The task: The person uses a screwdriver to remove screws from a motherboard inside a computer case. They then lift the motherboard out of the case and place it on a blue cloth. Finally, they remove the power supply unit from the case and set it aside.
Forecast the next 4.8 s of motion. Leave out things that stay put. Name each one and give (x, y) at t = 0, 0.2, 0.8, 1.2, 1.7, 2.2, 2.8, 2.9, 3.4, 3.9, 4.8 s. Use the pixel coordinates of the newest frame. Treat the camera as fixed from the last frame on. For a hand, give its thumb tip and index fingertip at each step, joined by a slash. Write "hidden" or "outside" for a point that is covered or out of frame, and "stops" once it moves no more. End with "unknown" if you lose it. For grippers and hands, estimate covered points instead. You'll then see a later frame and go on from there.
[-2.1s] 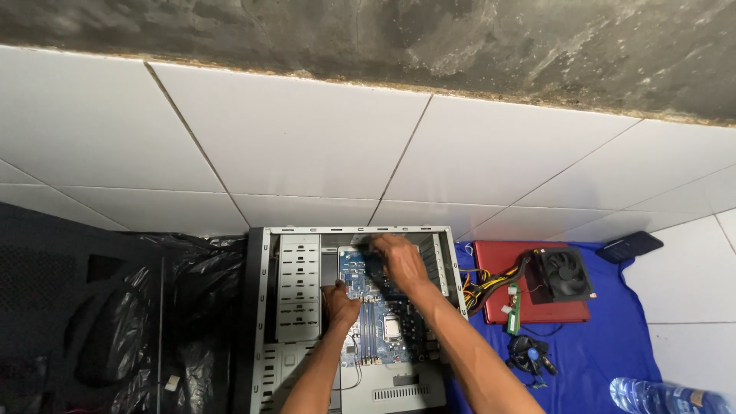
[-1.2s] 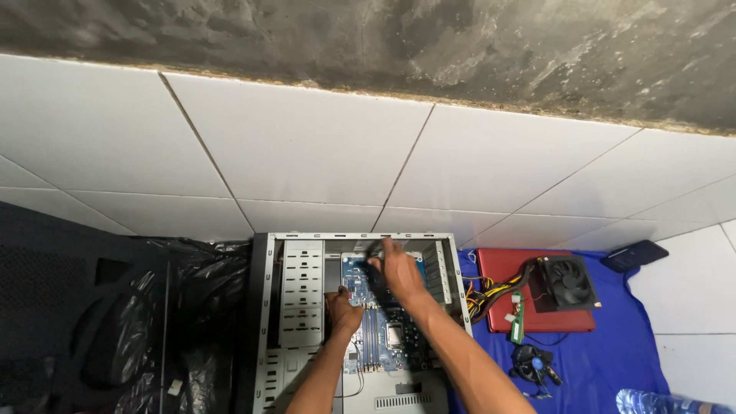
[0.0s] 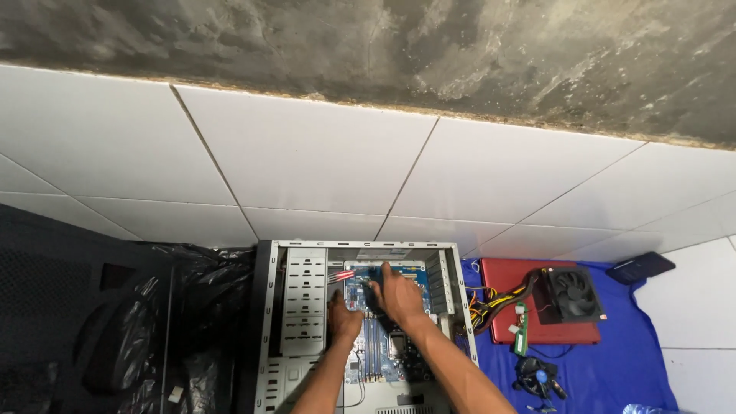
red and white screwdriver: (342, 277) (333, 283) (380, 287) (405, 271) (395, 262) stops
left hand: (360, 311)/(336, 288) (353, 297)/(338, 287) (384, 294)/(384, 289) (344, 282)/(351, 282) (360, 315)/(349, 302) stops
right hand: (373, 282)/(384, 277) (388, 299)/(382, 298) (387, 295)/(379, 277) (406, 274)/(417, 261) (389, 270)/(399, 257) (388, 270)/(399, 257) (389, 271)/(399, 259) (389, 271)/(398, 258) (388, 271)/(397, 258) (380, 271)/(385, 258) (405, 272)/(393, 252)

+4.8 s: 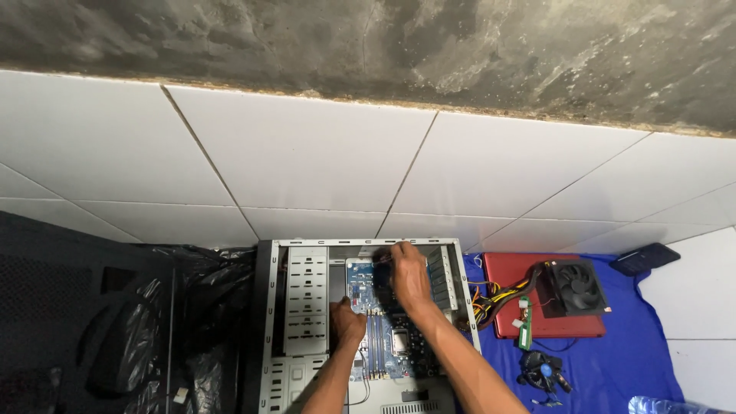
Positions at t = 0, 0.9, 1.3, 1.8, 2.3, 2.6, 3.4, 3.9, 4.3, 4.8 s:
red and white screwdriver: (389, 259) (385, 259) (381, 257) (375, 259) (383, 262) (384, 259) (385, 256) (389, 254) (386, 259) (439, 367)
left hand: (361, 315)/(349, 300) (360, 314)/(354, 303) (361, 315)/(353, 304) (361, 314)/(351, 300) (382, 268)/(384, 256) (381, 265)/(386, 255) (381, 268)/(387, 252) (360, 280)/(355, 272) (355, 300)/(348, 295) (354, 291)/(347, 290)
right hand: (405, 270)/(392, 250) (385, 263)/(390, 250) (386, 266)/(370, 265) (379, 260)/(371, 268) (391, 274)/(382, 261) (385, 267)/(388, 260) (390, 262)/(387, 256) (399, 268)/(393, 259) (391, 269)/(390, 255) (458, 342)/(440, 335)

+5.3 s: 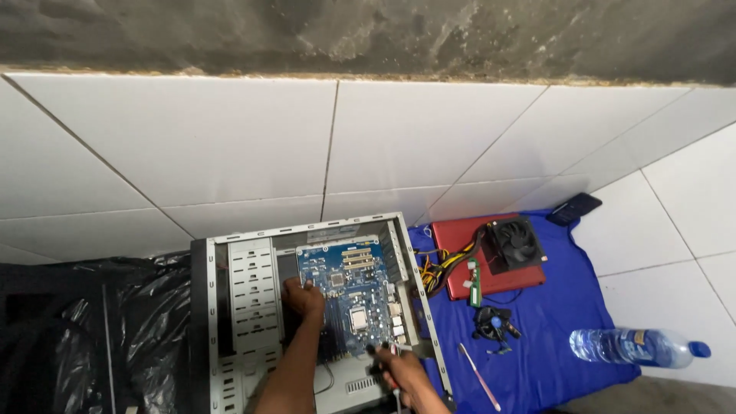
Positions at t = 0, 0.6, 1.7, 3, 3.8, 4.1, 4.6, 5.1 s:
red and white screwdriver: (394, 375) (380, 362) (370, 375) (398, 379) (461, 382) (471, 406) outside outside
blue motherboard: (347, 299) (351, 299) (349, 302) (351, 308) (349, 359) (364, 390) outside outside
left hand: (306, 285)/(299, 282) (311, 312)/(303, 293) (299, 304)/(305, 310) (318, 306)/(310, 326) (283, 331)/(269, 305) (291, 361)/(258, 335) (325, 378)/(292, 344) outside
right hand: (376, 348)/(381, 364) (390, 338)/(391, 339) (383, 348)/(378, 349) (395, 356)/(399, 351) (455, 349)/(443, 348) (462, 382)/(453, 362) outside/(479, 404) outside

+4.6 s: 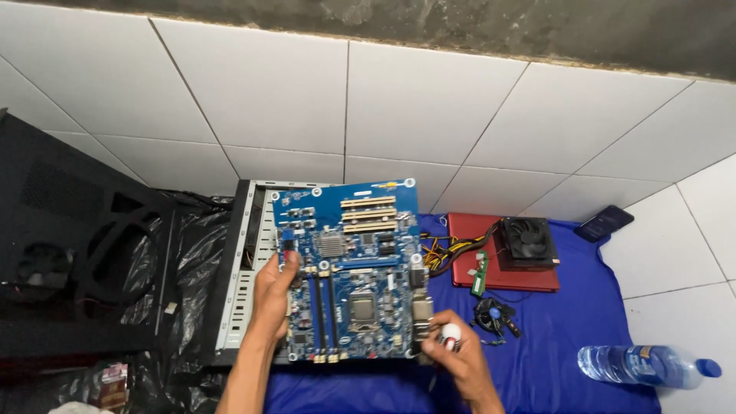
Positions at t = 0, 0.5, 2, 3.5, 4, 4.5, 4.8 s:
red and white screwdriver: (446, 345) (418, 383) (483, 345) hidden hidden (478, 346) (490, 307)
blue motherboard: (348, 271) (312, 326) (404, 304) (394, 314) (409, 323) (408, 296) (398, 247)
left hand: (296, 254)/(284, 245) (256, 311)/(246, 312) (346, 296)/(350, 274) (344, 292)/(353, 282) (340, 296)/(357, 293) (349, 275)/(358, 275) (350, 232)/(343, 210)
right hand: (423, 344)/(428, 328) (383, 401)/(394, 371) (453, 346)/(463, 329) (453, 353)/(448, 331) unknown

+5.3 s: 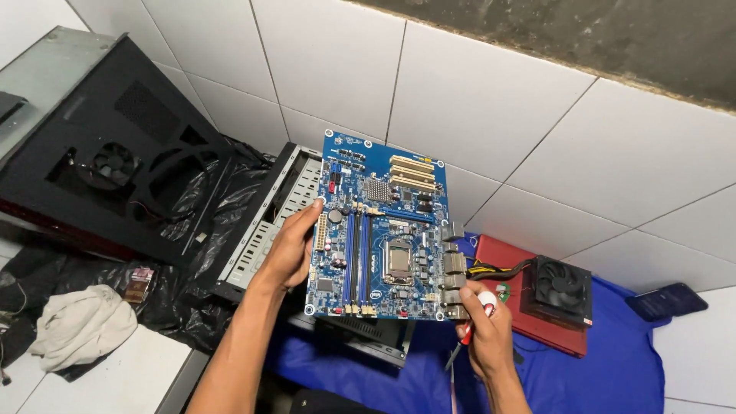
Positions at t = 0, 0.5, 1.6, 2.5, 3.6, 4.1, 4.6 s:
red and white screwdriver: (470, 328) (469, 326) (369, 298) (428, 360) (422, 395) stops
blue motherboard: (383, 230) (378, 229) (323, 238) (268, 235) (487, 345) (474, 341) (468, 342)
left hand: (321, 202)/(328, 197) (316, 202)/(328, 219) (287, 242)/(314, 240) (281, 208)/(302, 227) (439, 350)/(442, 349) outside unknown
right hand: (464, 290)/(455, 285) (462, 286)/(454, 284) (320, 285)/(340, 265) (427, 335)/(441, 321) (512, 370)/(517, 370) (498, 362)/(522, 374) (493, 396)/(518, 405)

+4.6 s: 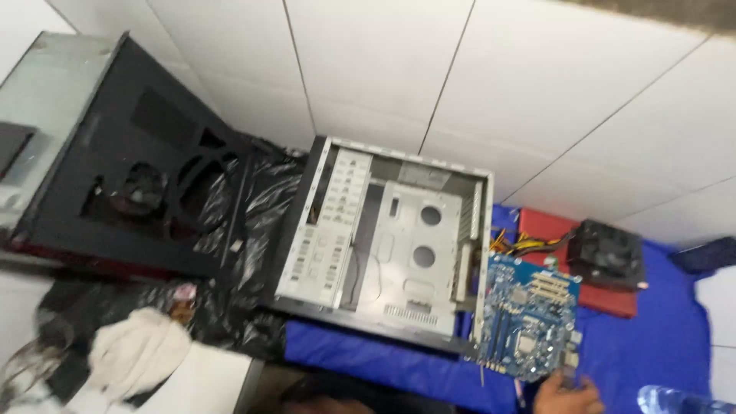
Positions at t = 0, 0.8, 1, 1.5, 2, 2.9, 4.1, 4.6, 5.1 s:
silver optical drive: hidden hidden (251, 280) (234, 273) (230, 282) (222, 270) (632, 339) (627, 359) (651, 357)
right hand: (558, 368)/(583, 374) (348, 303)/(345, 289) (344, 301)/(343, 285) (351, 279)/(352, 274) (349, 281)/(348, 273) (349, 280)/(344, 275) (626, 350)/(658, 348) (620, 363)/(646, 367) (548, 309)/(558, 295)

